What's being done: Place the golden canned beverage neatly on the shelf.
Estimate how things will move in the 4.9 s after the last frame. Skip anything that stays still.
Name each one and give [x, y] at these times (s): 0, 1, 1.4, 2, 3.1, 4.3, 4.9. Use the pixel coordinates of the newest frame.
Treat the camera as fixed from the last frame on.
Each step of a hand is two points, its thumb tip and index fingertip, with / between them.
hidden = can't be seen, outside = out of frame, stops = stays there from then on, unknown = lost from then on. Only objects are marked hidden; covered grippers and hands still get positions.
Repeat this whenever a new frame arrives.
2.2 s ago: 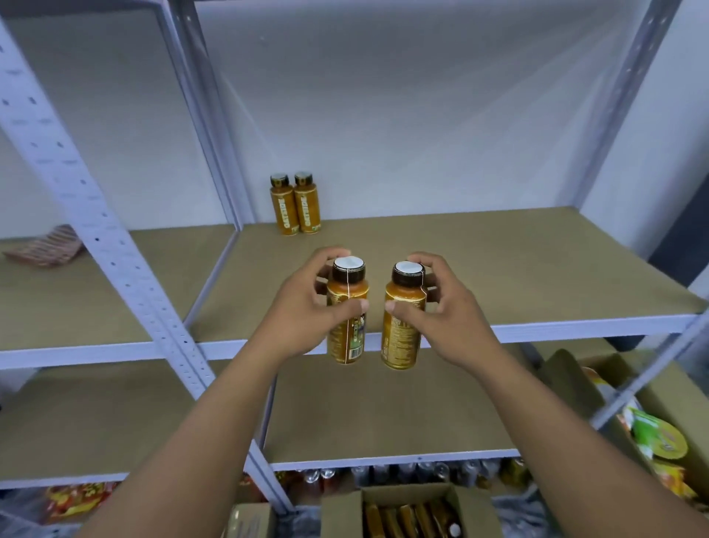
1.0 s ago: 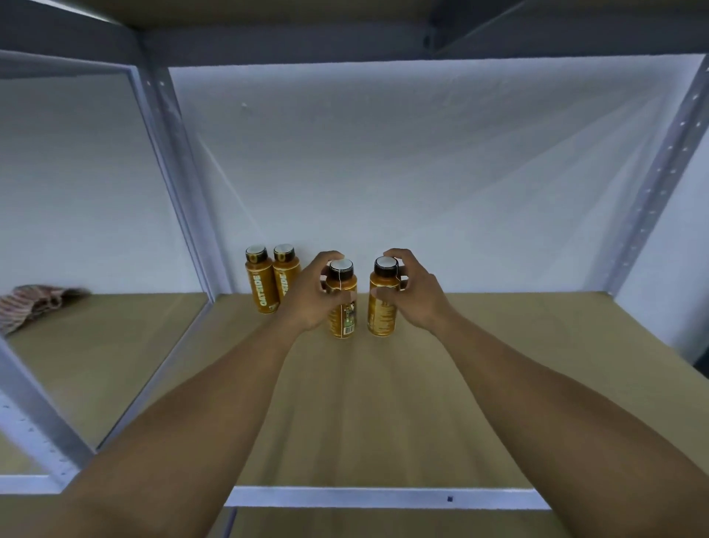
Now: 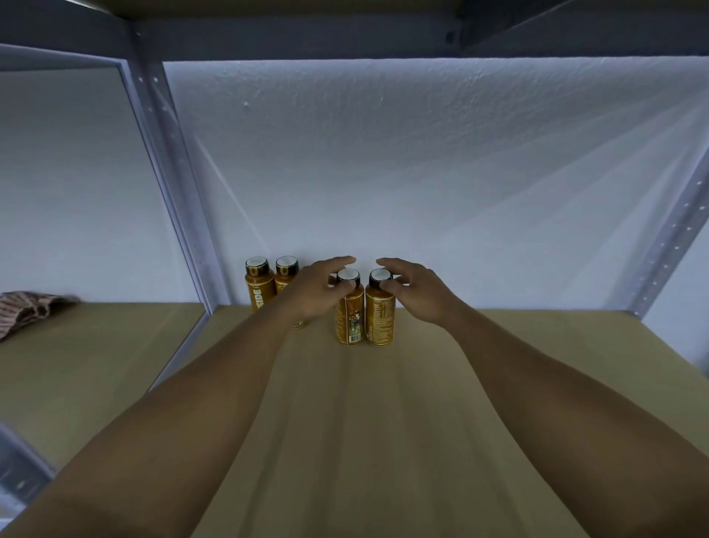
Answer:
left hand: [354, 280]/[354, 256] [347, 275]/[349, 262] [359, 275]/[346, 270] [355, 278]/[351, 271] [350, 278]/[342, 270] [346, 305]/[323, 287] [367, 447]/[350, 437]
right hand: [382, 278]/[378, 259] [385, 278]/[379, 264] [376, 279]/[387, 273] [375, 280]/[380, 272] [365, 279]/[381, 274] [378, 306]/[395, 284] [391, 450]/[391, 419]

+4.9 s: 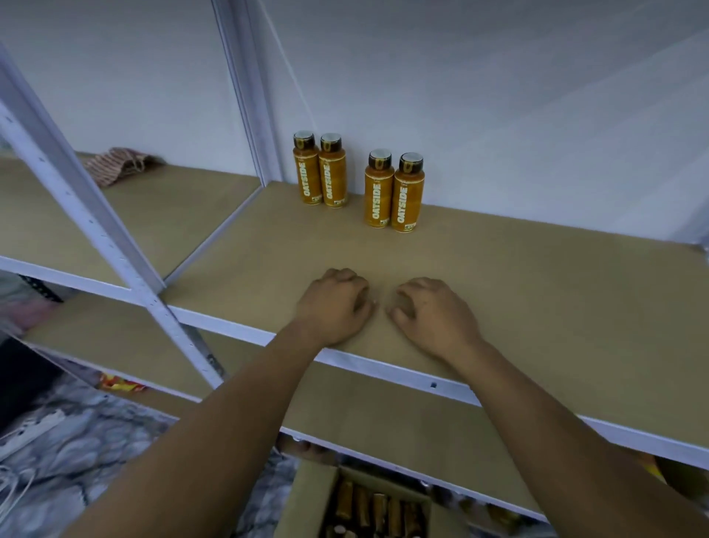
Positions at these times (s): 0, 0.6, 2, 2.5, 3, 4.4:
golden Oatside bottle: hidden hidden [345, 505] [346, 504] [353, 511] [359, 531]
left hand: [371, 301]/[361, 294] [342, 426]/[342, 390] [355, 533]/[343, 503] [354, 522]/[337, 493] [354, 528]/[341, 497] [371, 525]/[370, 492]
right hand: [390, 306]/[398, 287] [362, 447]/[376, 423] outside/[383, 518] outside/[384, 514] outside/[392, 525] [389, 535]/[406, 508]

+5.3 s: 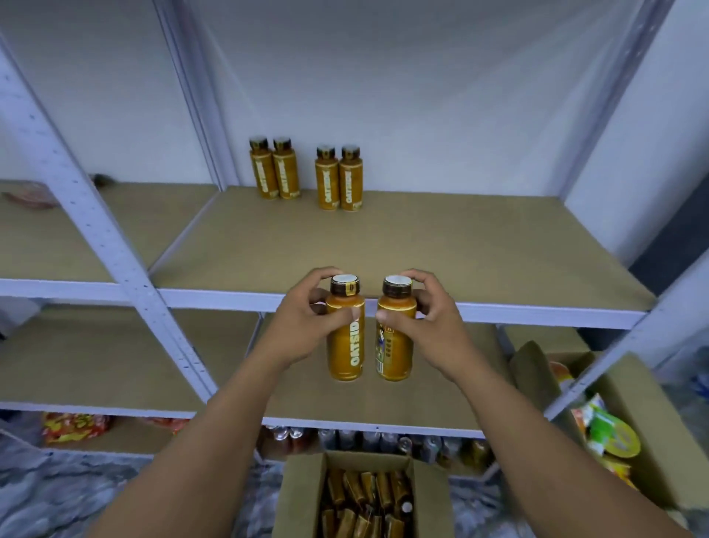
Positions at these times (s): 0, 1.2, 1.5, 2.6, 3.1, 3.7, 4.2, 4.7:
golden Oatside bottle: [346, 328] [396, 189] [396, 181] stops
golden Oatside bottle: [395, 328] [437, 187] [431, 178] [427, 179] stops
left hand: [357, 311]/[345, 274] [408, 178]/[396, 151] [408, 171]/[398, 146] [409, 169]/[399, 142] [406, 153]/[404, 143] stops
right hand: [377, 314]/[396, 276] [426, 175]/[441, 148] [424, 167]/[436, 142] [422, 163]/[433, 145] [431, 153]/[422, 145] [425, 151]/[430, 151] [429, 141]/[432, 141] [429, 144]/[428, 147]

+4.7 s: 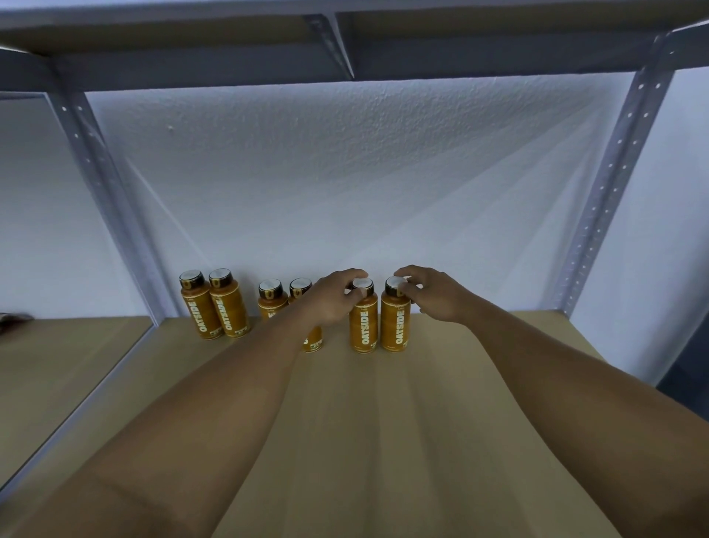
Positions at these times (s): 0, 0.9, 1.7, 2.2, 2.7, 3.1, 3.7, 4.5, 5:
left hand: [363, 287]/[367, 271] [365, 293]/[359, 259] [346, 435]/[329, 436] [309, 534]/[304, 488] outside outside outside outside outside
right hand: [395, 278]/[395, 275] [396, 280]/[402, 268] [371, 439]/[377, 418] [333, 537]/[357, 501] outside outside outside outside outside

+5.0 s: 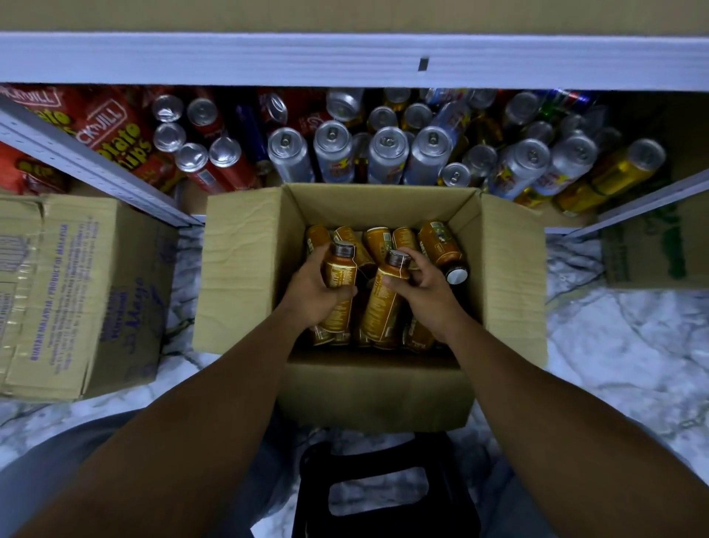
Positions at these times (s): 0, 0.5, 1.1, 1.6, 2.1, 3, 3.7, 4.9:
golden Oatside bottle: [337, 295] [338, 264] hidden hidden hidden hidden hidden hidden
left hand: [356, 291]/[333, 243] [407, 282]/[339, 112] unknown
right hand: [386, 279]/[397, 247] [492, 203]/[509, 111] unknown

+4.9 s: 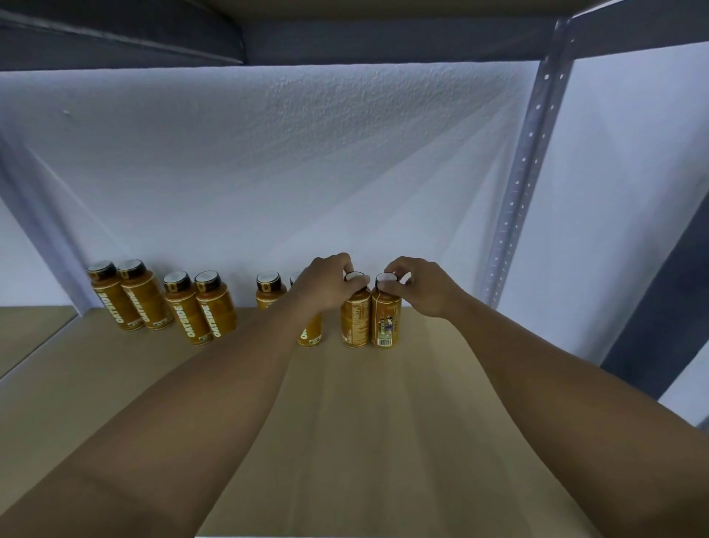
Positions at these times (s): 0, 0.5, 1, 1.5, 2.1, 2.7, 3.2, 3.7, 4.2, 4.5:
left hand: [367, 276]/[351, 277] [361, 283]/[369, 260] [360, 278]/[363, 273] [359, 277]/[349, 264] [351, 285]/[358, 270] [354, 283]/[356, 274] [349, 312]/[339, 270] [281, 430]/[280, 417] outside outside
right hand: [379, 280]/[385, 279] [389, 271]/[382, 258] [381, 281]/[380, 275] [374, 276]/[381, 266] [380, 279]/[374, 271] [376, 280]/[387, 276] [380, 308]/[408, 275] [302, 426]/[312, 419] outside outside

